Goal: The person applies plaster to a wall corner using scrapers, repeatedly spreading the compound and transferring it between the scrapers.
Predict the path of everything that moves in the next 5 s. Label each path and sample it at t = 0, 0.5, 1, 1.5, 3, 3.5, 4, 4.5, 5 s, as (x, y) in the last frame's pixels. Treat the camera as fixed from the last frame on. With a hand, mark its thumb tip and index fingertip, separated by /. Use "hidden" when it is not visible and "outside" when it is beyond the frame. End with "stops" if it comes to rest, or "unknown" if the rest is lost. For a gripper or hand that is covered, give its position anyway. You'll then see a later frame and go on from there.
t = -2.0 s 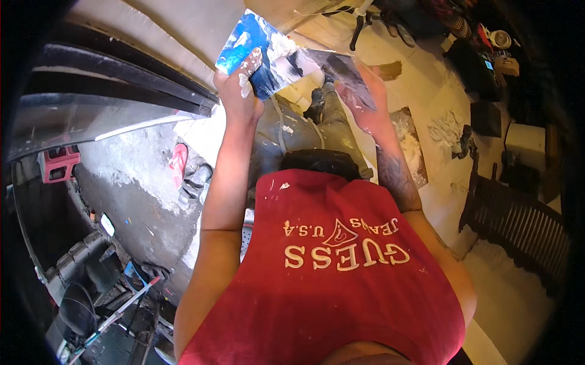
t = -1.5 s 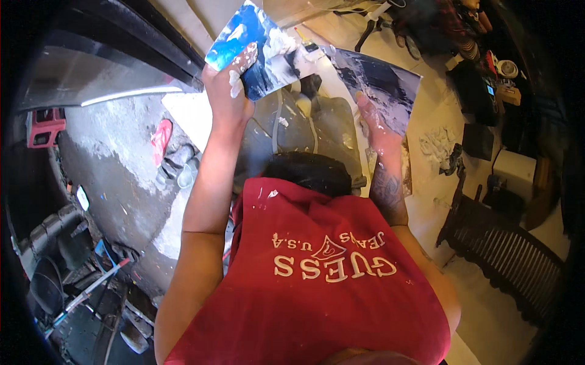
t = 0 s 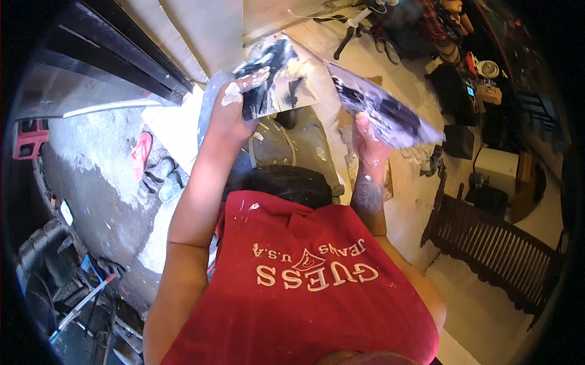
shiny blue steel plaster scraper: (277, 78) (287, 88) (255, 63) (250, 109) (243, 102) (236, 97) (288, 63) (296, 51) (275, 53)
dark plaster-smeared steel scraper: (379, 109) (357, 148) (385, 83) (325, 4) outside (333, 81) (372, 88) (332, 98) (318, 87)
left hand: (264, 97)/(271, 75) (279, 101)/(286, 83) (252, 78)/(260, 60) (247, 104)/(255, 93) (237, 100)/(246, 90) (234, 95)/(243, 80) (278, 55)/(273, 46) (288, 45)/(285, 30) (272, 48)/(272, 39)
right hand: (354, 118)/(378, 94) (357, 144)/(356, 136) (373, 100)/(392, 85) (329, 23)/outside (195, 4)/outside (328, 97)/(337, 67) (384, 105)/(396, 75) (339, 114)/(336, 82) (328, 106)/(314, 81)

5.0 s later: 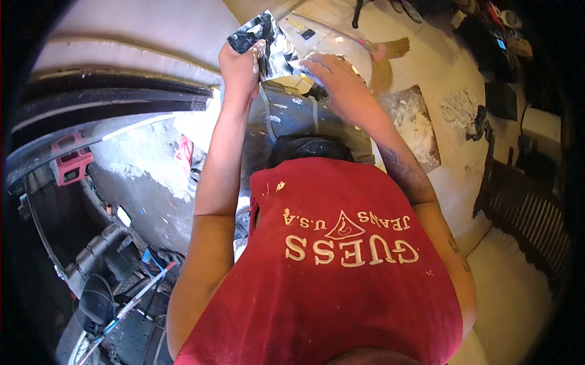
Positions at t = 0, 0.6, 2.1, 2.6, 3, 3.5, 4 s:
shiny blue steel plaster scraper: (267, 47) (275, 101) (255, 103) (254, 103) (253, 103) (258, 107) (259, 51)
dark plaster-smeared steel scraper: (315, 69) outside hidden hidden hidden (132, 7) (302, 60)
left hand: (262, 45)/(259, 36) (274, 95)/(261, 84) (252, 100)/(252, 93) (251, 101)/(250, 94) (251, 99)/(250, 93) (255, 105)/(254, 96) (253, 45)/(252, 37)
right hand: (332, 84)/(309, 65) outside unknown

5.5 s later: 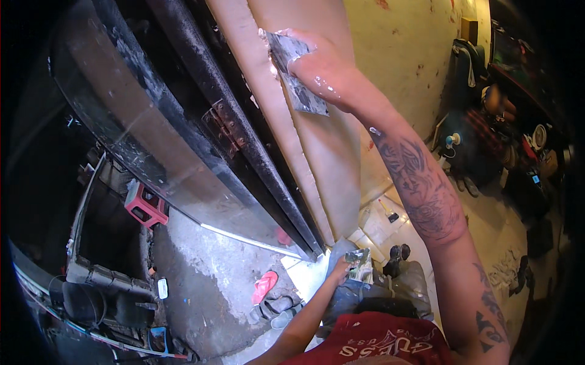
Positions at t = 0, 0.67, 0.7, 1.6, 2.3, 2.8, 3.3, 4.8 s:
dark plaster-smeared steel scraper: (296, 71) (306, 110) (308, 113) (308, 113) (293, 43) (285, 61) (303, 96) (290, 80)
right hand: (294, 61)/(286, 55) (308, 107)/(293, 84) (310, 110)/(295, 86) (309, 112)/(296, 99) (320, 59)/(279, 23) (301, 72)/(278, 48) (313, 113)/(290, 93) (304, 93)/(281, 64)

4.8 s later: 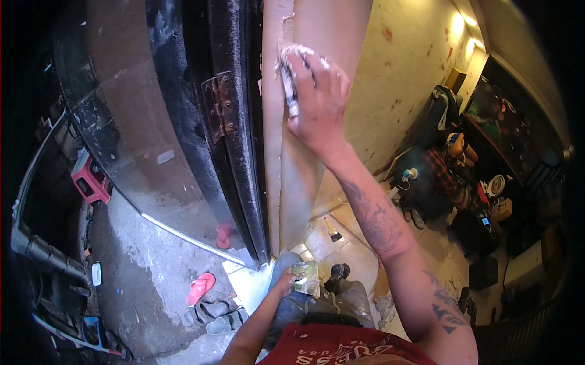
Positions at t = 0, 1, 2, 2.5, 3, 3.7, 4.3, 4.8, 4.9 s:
shiny blue steel plaster scraper: (305, 277) (305, 279) (302, 279) (303, 278) (338, 230) (336, 254) (311, 282) stops
dark plaster-smeared steel scraper: (292, 78) (311, 79) (303, 65) (315, 168) (383, 238) (372, 264) (378, 71) (348, 35) (342, 36)
left hand: (305, 276)/(305, 268) (305, 276)/(306, 269) (300, 275)/(301, 269) (302, 275)/(298, 265) (332, 226)/(330, 217) (336, 250)/(333, 243) (314, 279)/(313, 274) stops
right hand: (299, 96)/(293, 60) (309, 85)/(306, 45) (304, 72)/(302, 30) (322, 174)/(310, 141) (382, 256)/(393, 227) (375, 275)/(378, 254) (369, 88)/(387, 55) (348, 36)/(372, 10) (348, 41)/(366, 11)

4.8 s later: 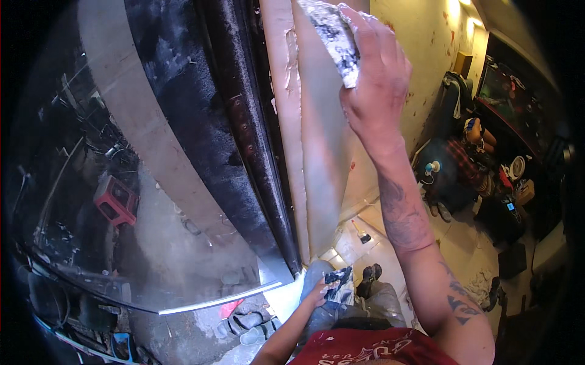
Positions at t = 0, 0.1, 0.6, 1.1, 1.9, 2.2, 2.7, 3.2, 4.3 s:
shiny blue steel plaster scraper: (339, 286) (340, 285) (341, 284) (340, 291) (369, 253) (366, 260) (342, 262) (323, 288) (325, 287)
dark plaster-smeared steel scraper: (336, 38) (331, 41) (305, 74) (329, 183) (392, 285) (389, 277) (377, 204) (294, 103) (333, 130)
left hand: (341, 283)/(342, 277) (340, 283)/(342, 277) (340, 283)/(342, 277) (341, 289)/(344, 281) (366, 252)/(361, 239) (361, 259)/(357, 248) (339, 261)/(339, 251) (321, 285)/(327, 276) (323, 283)/(332, 273)
right hand: (337, 39)/(356, 6) (338, 44)/(350, 9) (321, 85)/(301, 56) (334, 197)/(323, 175) (390, 292)/(388, 271) (391, 286)/(393, 268) (382, 214)/(379, 197) (305, 114)/(296, 96) (333, 146)/(341, 117)

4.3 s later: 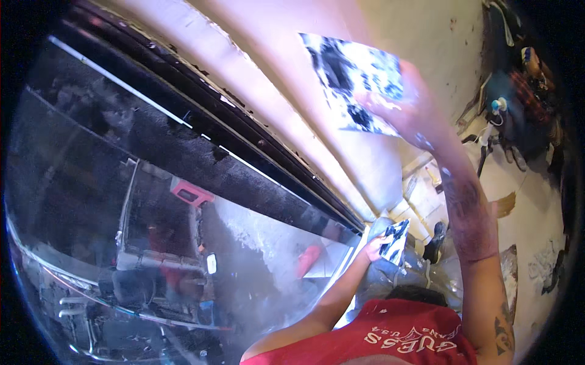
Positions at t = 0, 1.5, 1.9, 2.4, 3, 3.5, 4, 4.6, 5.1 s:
shiny blue steel plaster scraper: (395, 243) (419, 231) (412, 231) (419, 228) (424, 233) stops
dark plaster-smeared steel scraper: (354, 84) (449, 262) (456, 267) stops
left hand: (392, 238)/(402, 228) (417, 232)/(422, 225) (405, 228)/(411, 222) (412, 229)/(418, 221) (420, 229)/(426, 223) stops
right hand: (354, 103)/(362, 66) (452, 264)/(451, 252) (459, 268)/(456, 259) (463, 269)/(464, 260) stops

